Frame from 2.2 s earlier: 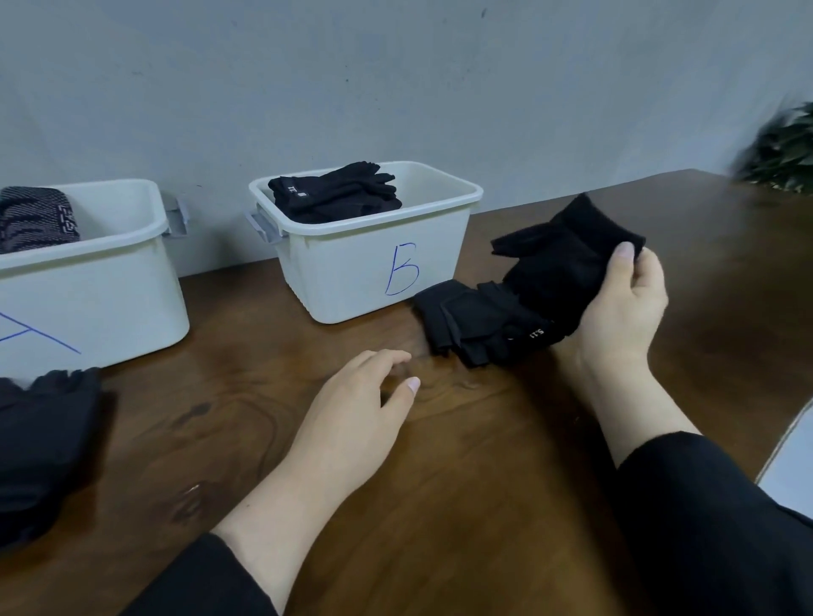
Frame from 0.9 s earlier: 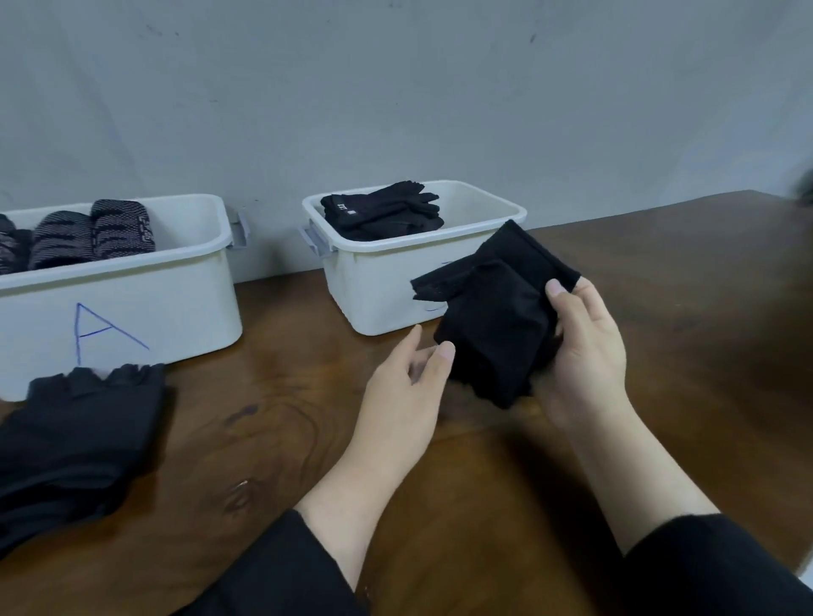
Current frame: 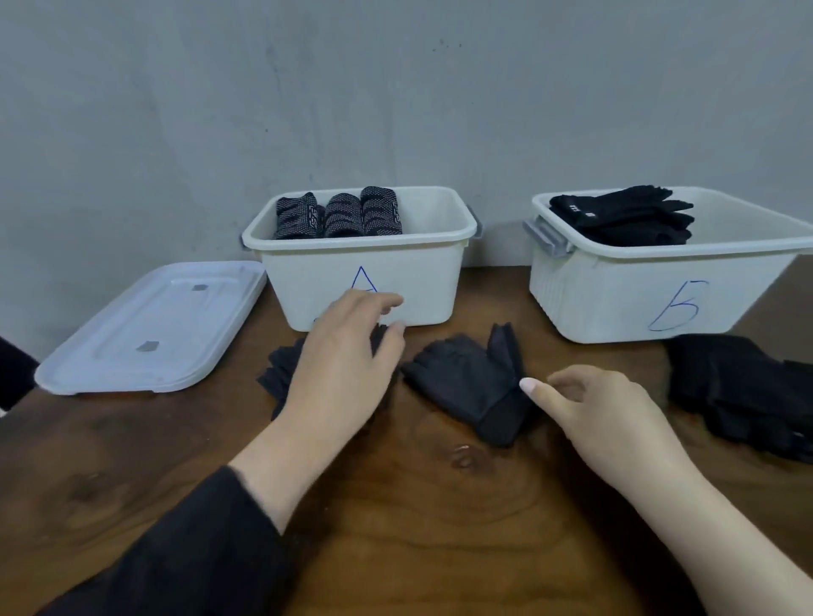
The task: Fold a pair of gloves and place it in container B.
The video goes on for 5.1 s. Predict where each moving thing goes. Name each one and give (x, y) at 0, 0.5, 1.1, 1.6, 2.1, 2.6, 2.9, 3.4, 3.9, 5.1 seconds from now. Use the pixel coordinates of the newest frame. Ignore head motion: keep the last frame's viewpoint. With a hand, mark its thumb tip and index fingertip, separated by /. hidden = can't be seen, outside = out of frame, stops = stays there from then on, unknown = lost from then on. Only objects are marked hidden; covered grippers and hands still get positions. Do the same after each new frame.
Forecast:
black fingerless glove: (473, 378) (468, 380) (491, 393) (491, 393) (491, 393) (491, 393) (533, 421) (549, 399) (567, 390) (742, 98)
black fingerless glove: (379, 338) (352, 354) (355, 317) (446, 302) (508, 334) (486, 368) (485, 371) (525, 338) (531, 327) (658, 105)
left hand: (397, 321)/(401, 301) (393, 410)/(384, 377) (335, 293)/(350, 292) (396, 283)/(412, 275) (474, 356)/(477, 347) (485, 398)/(488, 375) (484, 409)/(496, 393) (466, 356)/(436, 319) (517, 334)/(512, 310) (492, 307)/(503, 299)
right hand: (522, 382)/(546, 388) (484, 439)/(478, 398) (499, 396)/(492, 370) (548, 347)/(534, 332) (536, 318)/(538, 283) (521, 354)/(547, 325) (511, 364)/(531, 377) (554, 344)/(543, 307) (563, 338)/(561, 288) (721, 43)/(705, 44)

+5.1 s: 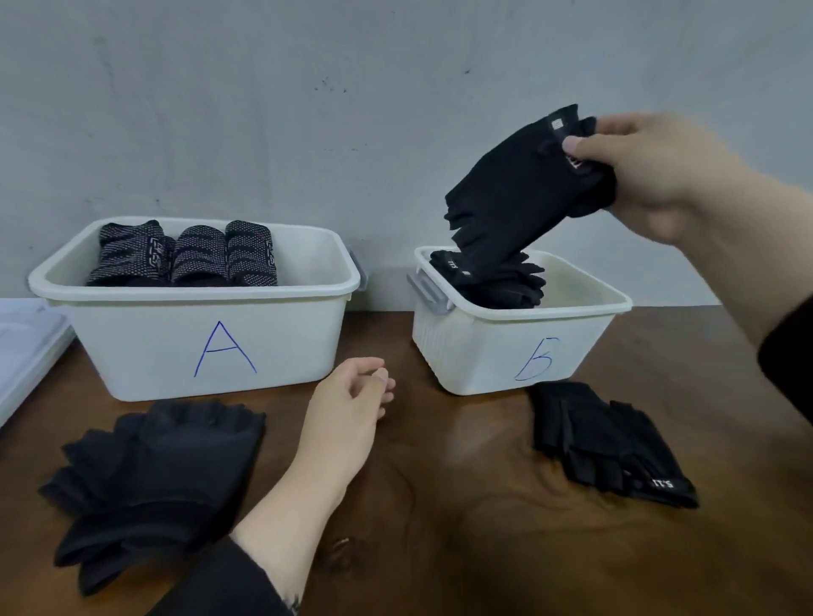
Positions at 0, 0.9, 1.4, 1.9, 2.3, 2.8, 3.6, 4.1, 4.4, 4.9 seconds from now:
black fingerless glove: (521, 188) (472, 280) (491, 271) stops
black fingerless glove: (582, 432) (582, 432) (582, 432) (575, 425) (580, 427) (603, 462) (376, 447) (314, 503) (318, 538) (318, 538)
black fingerless glove: (171, 476) (171, 476) (171, 476) (171, 476) (171, 476) (171, 476) (171, 476) (192, 452) (179, 446) (265, 392)
left hand: (376, 367)/(388, 357) (379, 367)/(390, 361) (406, 382)/(411, 372) (559, 468)/(556, 447) (551, 463)/(546, 442) (531, 425)/(500, 377) (374, 470)/(367, 448) (221, 523)/(214, 468) (173, 473)/(184, 461) (156, 380)/(211, 351)
right hand: (565, 147)/(554, 145) (468, 262)/(462, 266) (535, 212)/(527, 240) (597, 420)/(591, 394) (613, 430)/(614, 405) (632, 416)/(614, 419) (387, 517)/(363, 468) (353, 562)/(330, 502) (338, 569)/(316, 516) (383, 473)/(359, 471)

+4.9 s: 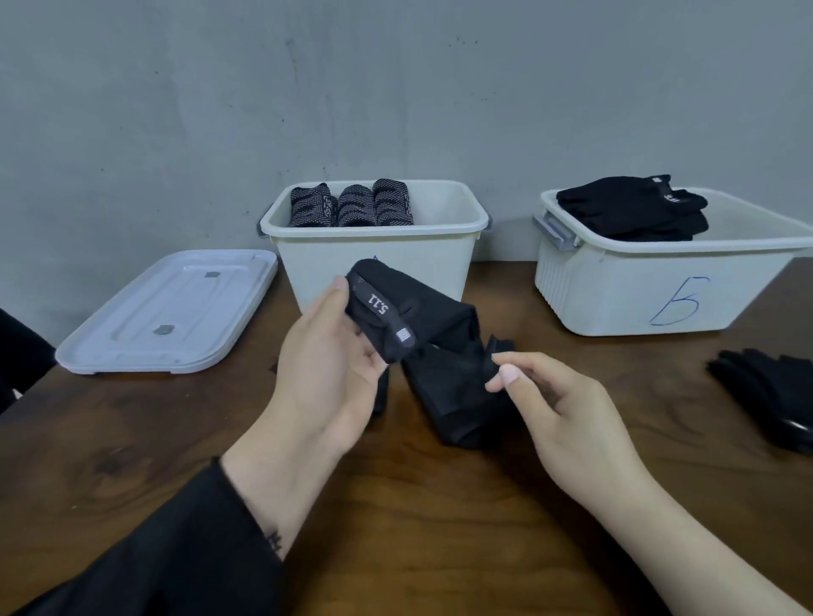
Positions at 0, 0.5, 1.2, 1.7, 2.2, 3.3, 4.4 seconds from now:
black fingerless glove: (460, 394) (460, 394) (497, 429) (499, 422) (547, 381) (641, 160) hidden
black fingerless glove: (409, 311) (468, 321) (460, 373) (487, 356) (517, 324) (630, 146) (589, 212)
left hand: (345, 283)/(376, 269) (419, 327)/(436, 313) (468, 397)/(468, 379) (463, 358)/(442, 307) (509, 331)/(516, 317) (527, 308)/(519, 315) (524, 309)/(518, 319)
right hand: (509, 370)/(488, 368) (515, 305)/(512, 285) (496, 346)/(517, 392) (523, 332)/(511, 333) (558, 311)/(561, 304) (663, 122)/(666, 136) (575, 215)/(575, 227)

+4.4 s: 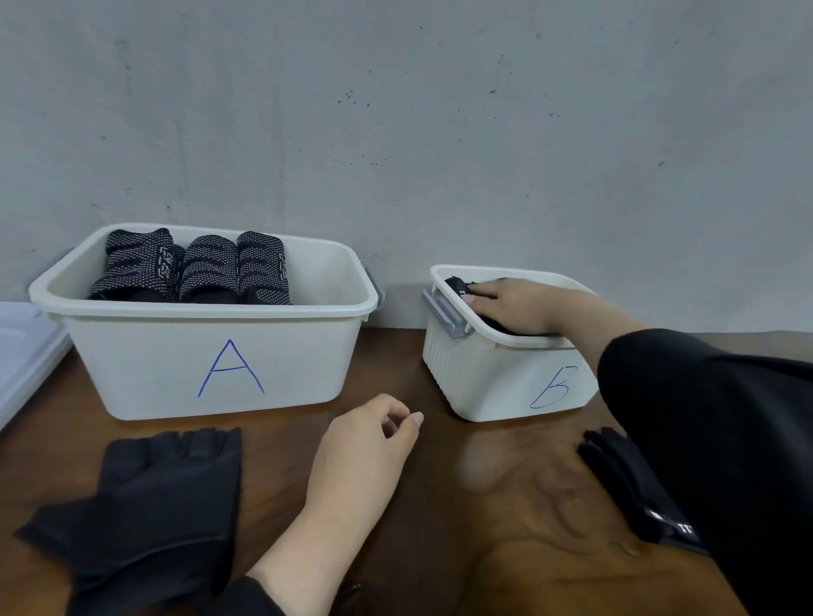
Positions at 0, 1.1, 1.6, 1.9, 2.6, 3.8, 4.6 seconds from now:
black fingerless glove: (476, 292) (516, 303) stops
black fingerless glove: (635, 489) (636, 493) (474, 522) (386, 457) (351, 526) (363, 576) (398, 598)
black fingerless glove: (152, 518) (152, 518) (152, 518) (155, 493) (179, 482) (359, 430) (356, 487)
left hand: (417, 405)/(410, 414) (475, 501)/(470, 478) (310, 548)/(300, 520) (240, 583)/(236, 510) (177, 518)/(204, 491) (281, 450)/(316, 411) (369, 572)/(383, 531)
right hand: (465, 296)/(463, 305) (639, 530)/(625, 500) (492, 475)/(477, 489) (432, 459)/(426, 496) (358, 602)/(345, 543) (428, 429)/(406, 412) (398, 460)/(425, 506)

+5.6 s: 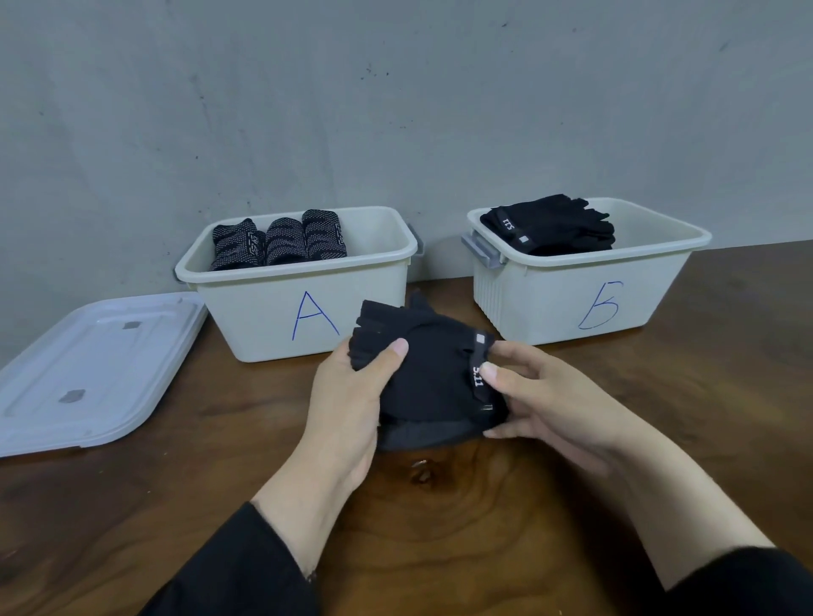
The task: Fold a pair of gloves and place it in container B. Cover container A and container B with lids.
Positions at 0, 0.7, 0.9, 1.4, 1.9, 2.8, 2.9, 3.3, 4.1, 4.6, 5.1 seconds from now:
black fingerless glove: (426, 432) (446, 425) (442, 430) (586, 204) (567, 218) hidden hidden hidden hidden hidden hidden
black fingerless glove: (429, 366) (453, 367) (457, 363) (568, 147) (547, 198) (522, 229) (527, 218) (472, 192) stops
white plastic lid: (91, 365) (91, 365) (91, 365) (91, 365) (91, 365) (91, 365) (91, 365) (91, 365) (75, 361) (33, 352) (39, 148)
left hand: (404, 343)/(404, 327) (426, 380)/(432, 362) (429, 374)/(427, 350) (439, 323)/(441, 320) (437, 320)/(440, 324) (432, 316)/(440, 324) (428, 312)/(437, 324) (320, 331)/(319, 367) (88, 410)/(96, 423) (5, 383)/(31, 369) outside
right hand: (478, 372)/(466, 351) (486, 363)/(475, 344) (504, 356)/(490, 338) (626, 109)/(607, 111) (575, 187)/(603, 168) (500, 215)/(501, 214) (497, 191)/(499, 185) (335, 274)/(332, 289) (233, 426)/(233, 396) (230, 428)/(230, 399) (310, 232)/(363, 165)

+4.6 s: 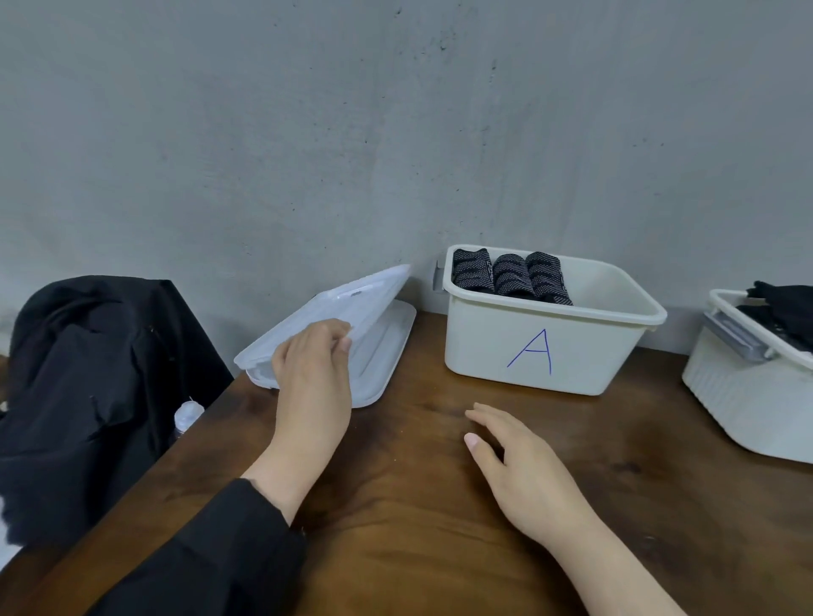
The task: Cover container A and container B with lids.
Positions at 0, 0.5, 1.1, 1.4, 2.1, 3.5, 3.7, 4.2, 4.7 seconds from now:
white plastic lid: (330, 318) (509, 188) (590, 205) (564, 260) (545, 274) (542, 280) stops
white plastic lid: (375, 353) (375, 353) (375, 353) (375, 353) (375, 353) (375, 353) (374, 330) (480, 146) outside
left hand: (335, 339)/(347, 333) (354, 153)/(380, 161) (489, 247)/(490, 242) (466, 251)/(454, 261) (470, 267)/(454, 248) (391, 396)/(374, 373) (375, 394)/(363, 402) (344, 250)/(346, 252) (737, 108)/(791, 135)
right hand: (471, 431)/(463, 404) (624, 288)/(688, 238) (700, 252)/(699, 255) (671, 282)/(683, 295) (640, 295)/(636, 313) (502, 392)/(493, 368) (450, 442)/(454, 397) (510, 407)/(515, 362) outside

